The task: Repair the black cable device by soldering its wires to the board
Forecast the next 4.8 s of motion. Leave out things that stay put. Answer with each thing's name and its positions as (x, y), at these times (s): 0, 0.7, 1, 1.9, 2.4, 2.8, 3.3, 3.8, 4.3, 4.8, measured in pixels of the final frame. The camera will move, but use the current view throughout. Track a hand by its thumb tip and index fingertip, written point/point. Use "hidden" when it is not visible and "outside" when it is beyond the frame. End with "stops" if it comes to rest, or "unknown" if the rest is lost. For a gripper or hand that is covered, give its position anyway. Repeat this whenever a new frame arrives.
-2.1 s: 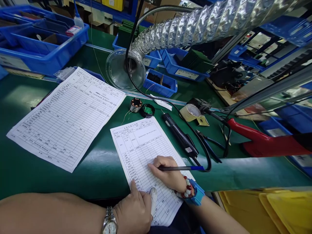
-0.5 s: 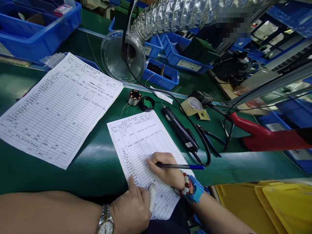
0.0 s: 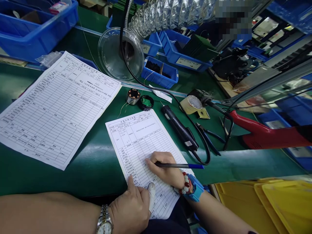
blue-capped ballpoint pen: (178, 166) (188, 153) (187, 155) (185, 155) (186, 155) (186, 155) (186, 155) (187, 155) (189, 154) (186, 154)
left hand: (154, 206)/(154, 185) (149, 202)/(153, 186) (150, 201)/(154, 185) (152, 203)/(154, 186) (154, 205)/(153, 186) (153, 205)/(153, 186) (149, 200)/(152, 186) (151, 202)/(152, 186) (151, 201)/(153, 186) (147, 197)/(153, 187)
right hand: (148, 161)/(158, 169) (158, 154)/(165, 156) (158, 152)/(167, 159) stops

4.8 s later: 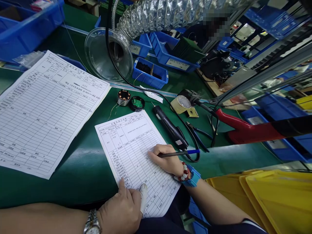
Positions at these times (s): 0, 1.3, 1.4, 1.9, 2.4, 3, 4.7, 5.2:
blue-capped ballpoint pen: (175, 153) (177, 155) (177, 154) (178, 153) (178, 154) (216, 141) hidden hidden
yellow plastic bin with printed characters: (279, 201) (279, 201) (279, 201) (279, 201) (279, 201) (279, 201) outside outside
right hand: (149, 153)/(159, 160) (150, 153)/(160, 160) (150, 152)/(160, 160) (151, 151)/(160, 159) (152, 151)/(162, 159) (182, 126)/(178, 127) unknown

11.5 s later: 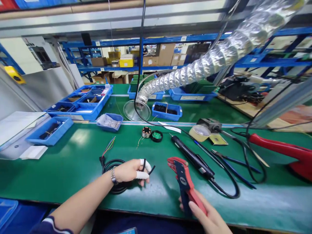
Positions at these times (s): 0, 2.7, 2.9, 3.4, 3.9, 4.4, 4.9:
red and blue wire stripper: (185, 185) (169, 202) (172, 202) (170, 203) (169, 204) stops
coiled black cable with colored wires: (117, 174) (109, 171) (111, 170) stops
left hand: (151, 179)/(149, 175) (149, 184)/(152, 186) (150, 182)/(152, 186) (150, 181)/(151, 185) (150, 183)/(150, 187) (150, 182)/(150, 186) (150, 180)/(146, 186)
right hand: (190, 202)/(181, 188) (172, 219)/(161, 204) (172, 218)/(163, 204) (176, 225)/(163, 207) (173, 225)/(161, 210) (172, 225)/(161, 207) (171, 221)/(158, 203)

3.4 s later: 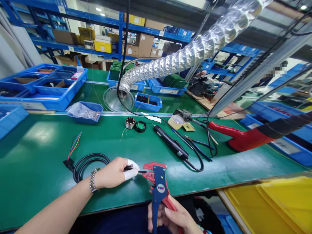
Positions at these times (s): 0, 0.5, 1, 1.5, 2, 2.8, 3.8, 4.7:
left hand: (139, 173)/(139, 177) (139, 175)/(139, 179) (139, 174)/(138, 178) (139, 172)/(135, 179) (139, 172)/(139, 177) (140, 170)/(138, 175) (139, 171)/(139, 173) (138, 166)/(138, 169)
right hand: (167, 210)/(151, 195) (165, 211)/(150, 199) (164, 212)/(150, 196) (163, 208)/(147, 193) (163, 209)/(149, 195) (162, 209)/(148, 197) (161, 211)/(147, 194) (166, 211)/(154, 189)

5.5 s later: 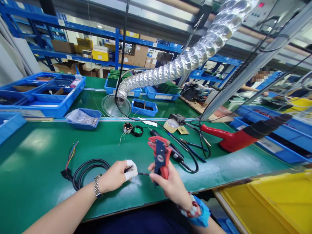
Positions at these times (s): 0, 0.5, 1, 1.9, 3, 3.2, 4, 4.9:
red and blue wire stripper: (161, 158) (158, 150) (171, 170) (156, 193) (154, 196) (154, 195) (153, 195) (154, 192)
left hand: (137, 173)/(134, 176) (137, 171)/(137, 168) (136, 166)/(137, 170) (138, 178)/(134, 183) (138, 179)/(137, 183) (136, 179)/(137, 183) (137, 178)/(135, 182) (138, 175)/(135, 179)
right hand: (151, 172)/(154, 164) (159, 162)/(160, 154) (171, 176)/(163, 171) (162, 209)/(148, 193) (162, 215)/(149, 210) (161, 209)/(149, 207) (158, 203)/(147, 200) (157, 201)/(147, 198)

